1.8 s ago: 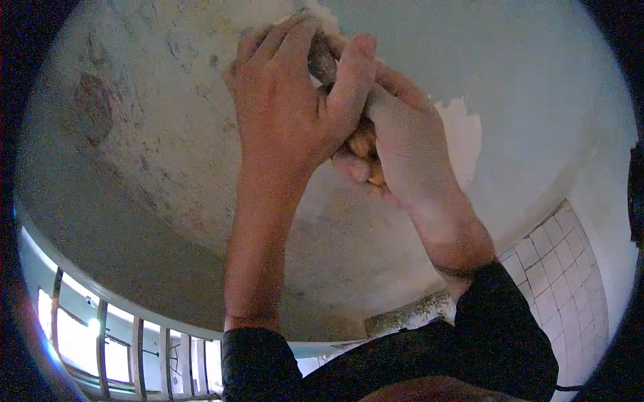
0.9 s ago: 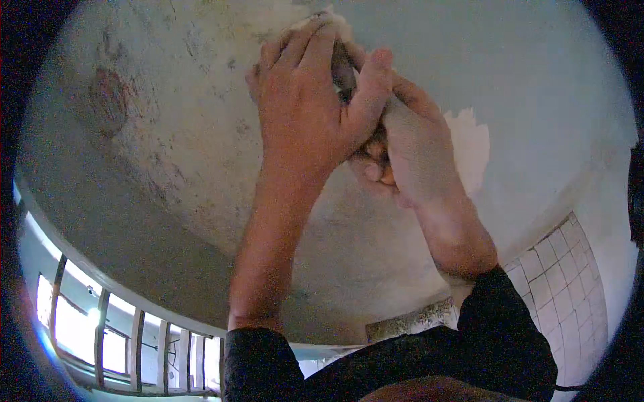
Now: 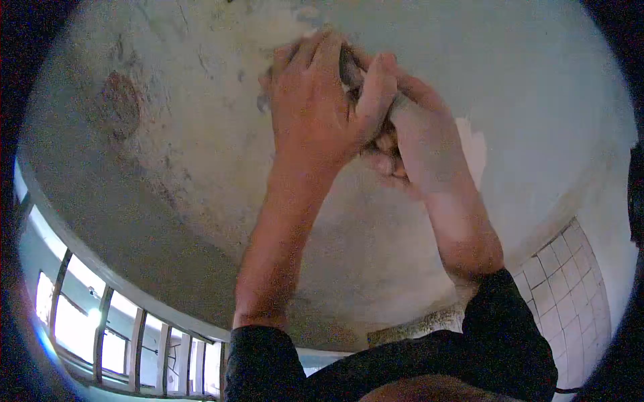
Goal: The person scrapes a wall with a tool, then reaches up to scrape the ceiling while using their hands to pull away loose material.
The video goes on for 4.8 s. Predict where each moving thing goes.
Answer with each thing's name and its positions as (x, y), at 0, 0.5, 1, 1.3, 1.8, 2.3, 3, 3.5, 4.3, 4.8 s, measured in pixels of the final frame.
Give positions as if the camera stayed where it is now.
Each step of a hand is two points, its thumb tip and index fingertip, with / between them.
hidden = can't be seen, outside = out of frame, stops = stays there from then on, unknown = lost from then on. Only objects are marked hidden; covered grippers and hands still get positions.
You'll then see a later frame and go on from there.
metal paint scraper with wooden handle: (362, 95) (370, 87) (375, 79) (371, 85) (371, 77) (391, 251) (363, 270) (402, 286) (345, 342) (335, 342)
left hand: (384, 64)/(340, 45) (398, 60)/(347, 35) (393, 49)/(344, 25) (389, 53)/(341, 32) (388, 54)/(340, 28) (348, 244)/(335, 229) (358, 272)/(347, 263) (391, 279)/(380, 268) (322, 359)/(318, 348) (347, 337)/(342, 329)
right hand: (372, 74)/(345, 86) (384, 66)/(352, 61) (390, 60)/(360, 72) (379, 63)/(349, 63) (387, 70)/(357, 78) (406, 262)/(395, 253) (373, 282)/(355, 262) (414, 287)/(404, 281) (351, 349)/(352, 339) (337, 345)/(339, 342)

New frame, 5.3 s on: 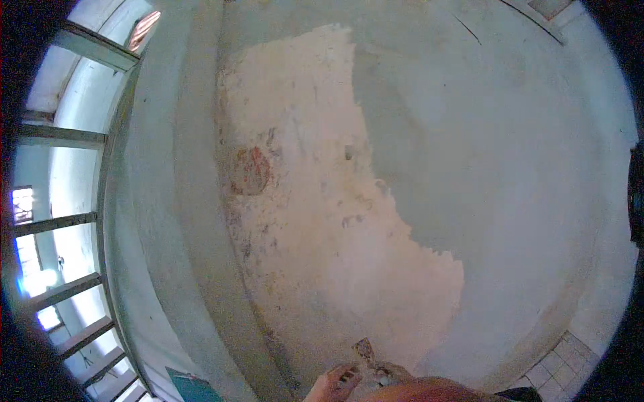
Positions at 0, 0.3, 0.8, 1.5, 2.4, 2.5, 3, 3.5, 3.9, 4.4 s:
metal paint scraper with wooden handle: (370, 362) (384, 363) (349, 390) outside (389, 345) (397, 310) (411, 231) (399, 229) (397, 222) (406, 220)
left hand: (360, 384)/(356, 363) (371, 381)/(368, 371) outside/(327, 401) outside (405, 355)/(404, 338) (413, 327)/(414, 309) (404, 221)/(412, 203) (389, 223)/(400, 206) (385, 223)/(396, 204) (392, 222)/(402, 203)
right hand: (377, 372)/(372, 366) (388, 377)/(387, 376) (348, 394)/(348, 390) outside (397, 364)/(395, 347) (403, 334)/(401, 312) (417, 243)/(414, 213) (407, 230)/(404, 205) (405, 224)/(396, 206) (414, 224)/(402, 207)

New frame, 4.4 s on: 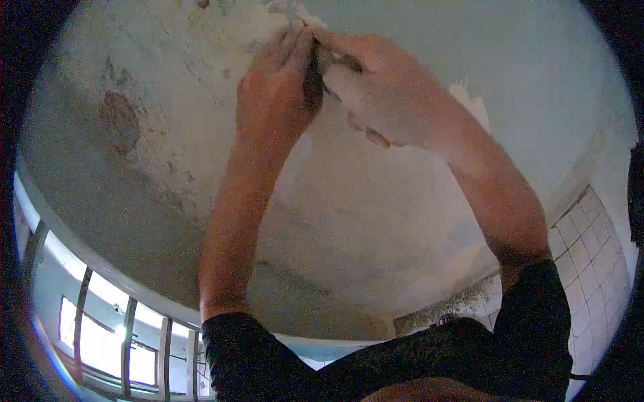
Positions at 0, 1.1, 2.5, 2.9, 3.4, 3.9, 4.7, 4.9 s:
metal paint scraper with wooden handle: (324, 60) (308, 64) (308, 52) (308, 47) (285, 42) (276, 31) (261, 17) (258, 16)
left hand: (307, 72)/(308, 35) (298, 69)/(297, 32) (304, 58)/(298, 19) (298, 51)/(292, 15) (284, 43)/(283, 8) (275, 33)/(274, 4) (265, 21)/outside (263, 13)/outside
right hand: (330, 64)/(301, 41) (313, 76)/(286, 43) (306, 67)/(286, 47) (302, 61)/(280, 38) (278, 46)/(274, 48) (264, 35)/(265, 43) (239, 19)/(247, 30) (241, 16)/(248, 26)

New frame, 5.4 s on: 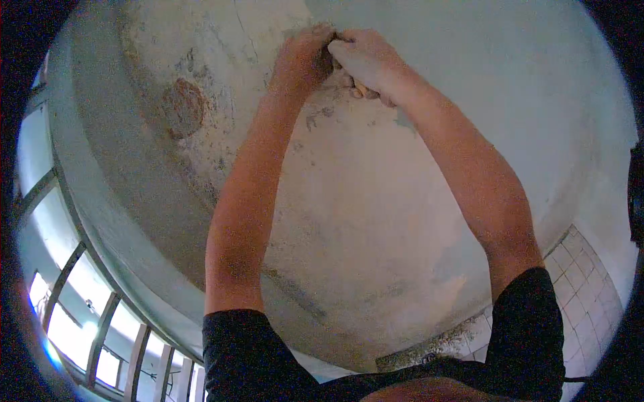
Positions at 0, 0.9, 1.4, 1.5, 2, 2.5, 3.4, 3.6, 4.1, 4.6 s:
metal paint scraper with wooden handle: (333, 48) outside (482, 147) (468, 109) (320, 25) (297, 8) (296, 4) (298, 12) outside (292, 21)
left hand: (331, 49)/(336, 34) (278, 16)/outside (202, 77)/(191, 70) (205, 74)/(191, 67) (212, 84)/(200, 77) (210, 82)/(191, 74) (208, 84)/(186, 74) (206, 80)/(185, 71) stops
right hand: (333, 47)/(333, 58) outside (493, 160)/(486, 155) (478, 122)/(467, 109) (316, 36)/(308, 19) (288, 18)/(292, 12) (292, 13)/(288, 5) (294, 20)/(293, 10) outside (284, 28)/(284, 18)

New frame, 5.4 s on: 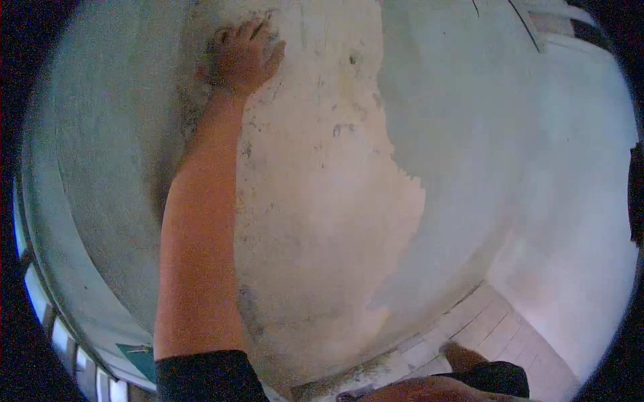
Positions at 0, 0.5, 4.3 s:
metal paint scraper with wooden handle: (411, 190) (415, 250) (419, 29)
right hand: (436, 330)/(436, 323) (421, 247)/(411, 246) (407, 27)/(403, 26)

